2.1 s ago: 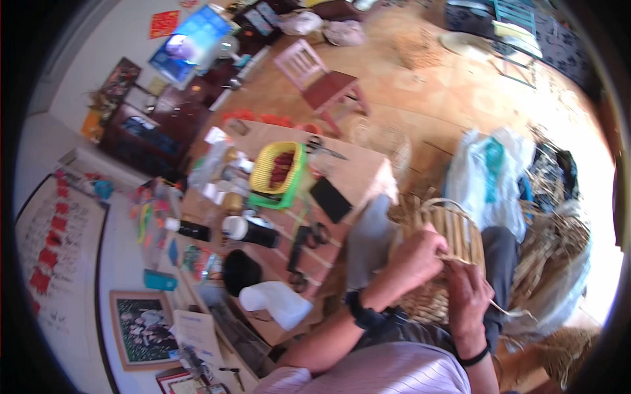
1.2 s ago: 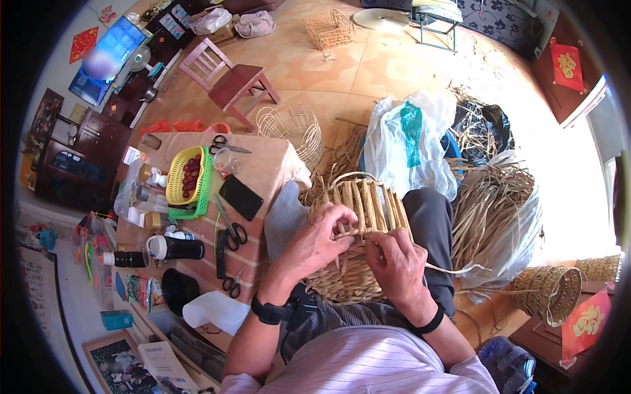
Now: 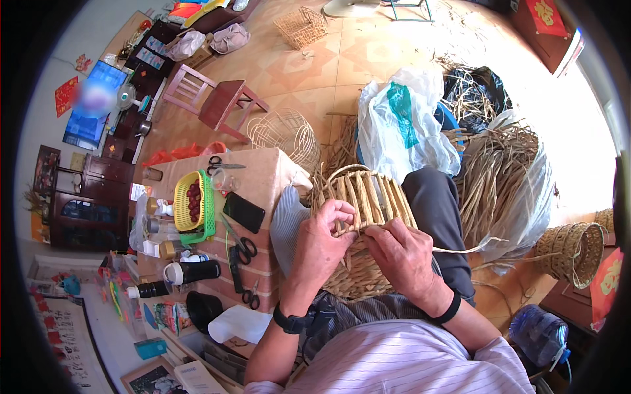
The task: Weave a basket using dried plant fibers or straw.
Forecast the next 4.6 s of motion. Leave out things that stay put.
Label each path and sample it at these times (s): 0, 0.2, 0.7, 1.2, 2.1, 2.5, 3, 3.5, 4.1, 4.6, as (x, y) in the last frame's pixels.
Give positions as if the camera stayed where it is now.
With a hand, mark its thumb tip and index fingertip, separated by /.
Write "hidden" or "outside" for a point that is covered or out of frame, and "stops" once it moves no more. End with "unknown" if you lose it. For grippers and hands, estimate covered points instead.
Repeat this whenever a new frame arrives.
long dried straw strand: (438, 249) (437, 249) (433, 249) (427, 246) (409, 244) (406, 243) (407, 244) (406, 234) (445, 231) (422, 316)
left hand: (353, 234)/(351, 213) (355, 235)/(352, 213) (355, 234)/(355, 214) (344, 234)/(353, 218) (339, 246)/(353, 219) (340, 243)/(341, 217) (371, 237)/(369, 217) (371, 237)/(368, 220) (372, 244)/(371, 228) (372, 242)/(374, 233)
right hand: (374, 243)/(371, 231) (374, 244)/(370, 231) (368, 240)/(368, 234) (389, 228)/(393, 223) (428, 222)/(431, 220) (418, 220)/(423, 218) (419, 240)/(425, 236) (415, 236)/(418, 225) (495, 237)/(494, 229) (439, 245)/(443, 239)

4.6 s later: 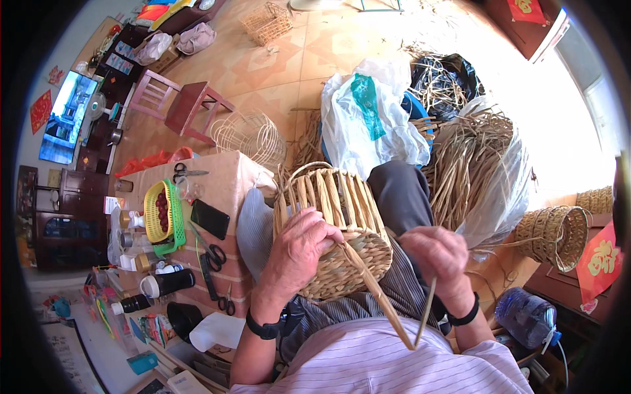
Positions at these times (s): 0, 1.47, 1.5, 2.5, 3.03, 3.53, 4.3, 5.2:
long dried straw strand: (392, 317) (383, 313) (383, 313) (410, 264) (425, 265) (425, 263) (401, 289) (358, 174)
left hand: (335, 244)/(336, 235) (333, 238)/(332, 223) (333, 238)/(332, 224) (327, 239)/(340, 231) (350, 241)/(362, 231) (355, 242)/(365, 232) (335, 245)/(343, 240) (325, 249)/(326, 250)
right hand: (406, 244)/(408, 238) (357, 256)/(351, 238) (356, 255)/(351, 237) (344, 207)/(341, 192) (365, 223)/(331, 202) (369, 224)/(336, 201) (351, 230)/(320, 209) (359, 122)/(356, 116)

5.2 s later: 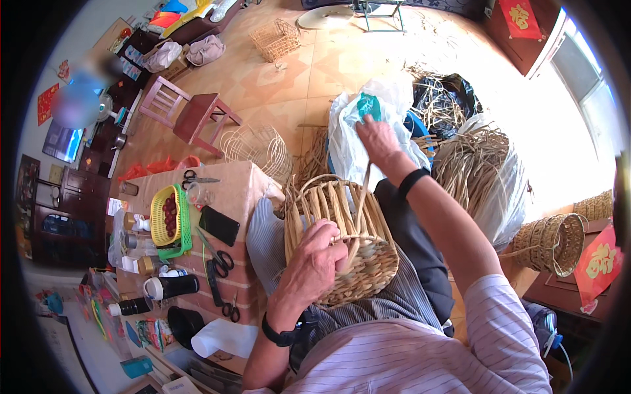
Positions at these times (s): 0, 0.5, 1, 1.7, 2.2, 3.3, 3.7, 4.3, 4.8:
long dried straw strand: (365, 187) (364, 201) (357, 207) (364, 208) (372, 215) (368, 209) (368, 209) (363, 210) (352, 216)
left hand: (337, 254)/(339, 254) (345, 252)/(342, 234) (354, 256)/(347, 239) (367, 246)/(354, 246) (364, 241)/(358, 241) (349, 237)/(337, 243) (351, 236)/(342, 240) (349, 252)/(341, 240) (354, 243)/(345, 234)
right hand: (367, 138)/(364, 132) (373, 192)/(366, 185) (361, 227)/(358, 217) (366, 218)/(370, 212) (375, 221)/(375, 216) (359, 222)/(361, 215) (359, 222)/(359, 216) (357, 220)/(355, 211) (361, 221)/(349, 216)

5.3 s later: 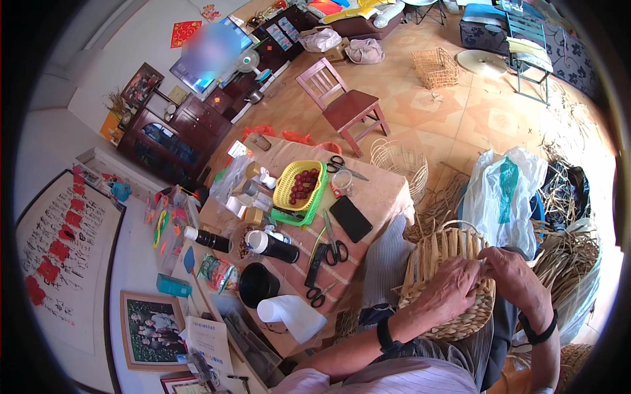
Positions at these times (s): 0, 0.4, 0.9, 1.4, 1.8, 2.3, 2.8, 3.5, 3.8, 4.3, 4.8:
long dried straw strand: (485, 264) (489, 281) (485, 283) (488, 284) (485, 277) (489, 246) (478, 248) (489, 245) (483, 231) (488, 237) (491, 254)
left hand: (472, 289)/(469, 278) (476, 289)/(473, 279) (463, 285)/(464, 274) (468, 286)/(469, 275) (463, 278)/(464, 265) (468, 284)/(473, 271) (465, 287)/(469, 273) (474, 303)/(483, 294) (475, 298)/(480, 290) (481, 297)/(485, 289) (481, 294)/(482, 289)
right hand: (486, 274)/(483, 259) (494, 285)/(492, 276) (496, 288)/(498, 284) (492, 285)/(500, 285) (486, 282)/(490, 284) (475, 262)/(481, 253) (478, 246)/(483, 255) (488, 265)/(493, 273) (487, 261)/(486, 256) (490, 261)/(490, 250) (503, 267)/(503, 271)

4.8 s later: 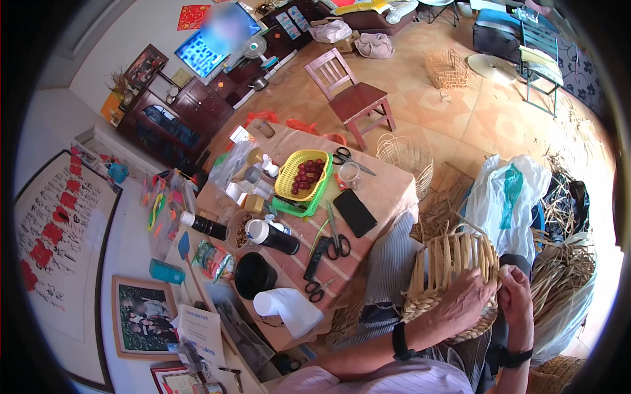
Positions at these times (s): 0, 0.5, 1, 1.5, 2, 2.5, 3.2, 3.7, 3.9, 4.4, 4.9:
long dried straw strand: (493, 258) (498, 295) (491, 276) (487, 307) (491, 318) (475, 359) (441, 333) (460, 341) (458, 340) (448, 349) (441, 345)
left hand: (481, 298)/(483, 293) (477, 301)/(480, 296) (470, 290)/(475, 286) (467, 296)/(474, 288) (464, 296)/(467, 279) (477, 345)/(496, 337) (431, 344)/(438, 335) (429, 353)/(443, 339) (433, 347)/(443, 337) (456, 319)/(472, 312) (465, 286)/(481, 268)
right hand: (504, 272)/(504, 276) (502, 307)/(504, 307) (496, 293)/(499, 288) (478, 333)/(485, 329) (485, 344)/(494, 348) outside/(466, 393) (428, 360)/(418, 339) (526, 299)/(506, 297) (521, 302)/(502, 307) (485, 314)/(484, 308) (467, 319)/(479, 289)

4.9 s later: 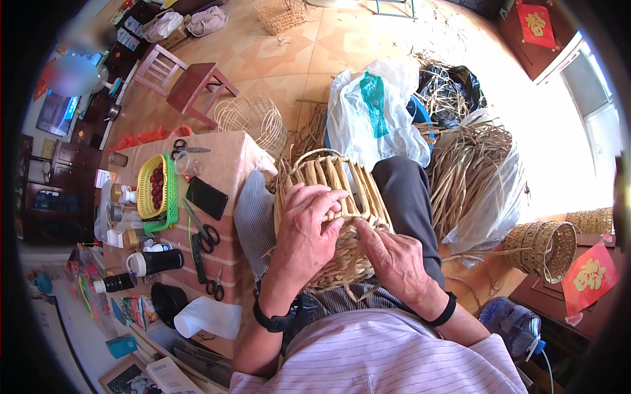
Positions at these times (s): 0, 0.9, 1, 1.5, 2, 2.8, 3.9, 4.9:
long dried straw strand: (351, 291) (362, 285) (370, 280) (378, 285) (373, 277) (374, 278) (388, 277) (283, 181)
left hand: (338, 219)/(346, 193) (342, 222)/(344, 191) (345, 221)/(344, 189) (344, 197)/(343, 181) (341, 198)/(351, 181) (340, 203)/(359, 191) (346, 207)/(362, 192) (234, 157)/(237, 160)
right hand: (368, 250)/(358, 215) (370, 239)/(370, 234) (370, 237)/(375, 237) (364, 220)/(379, 227) (361, 222)/(371, 221) (367, 225)/(374, 217) (369, 208)/(371, 205) (374, 237)/(372, 225)

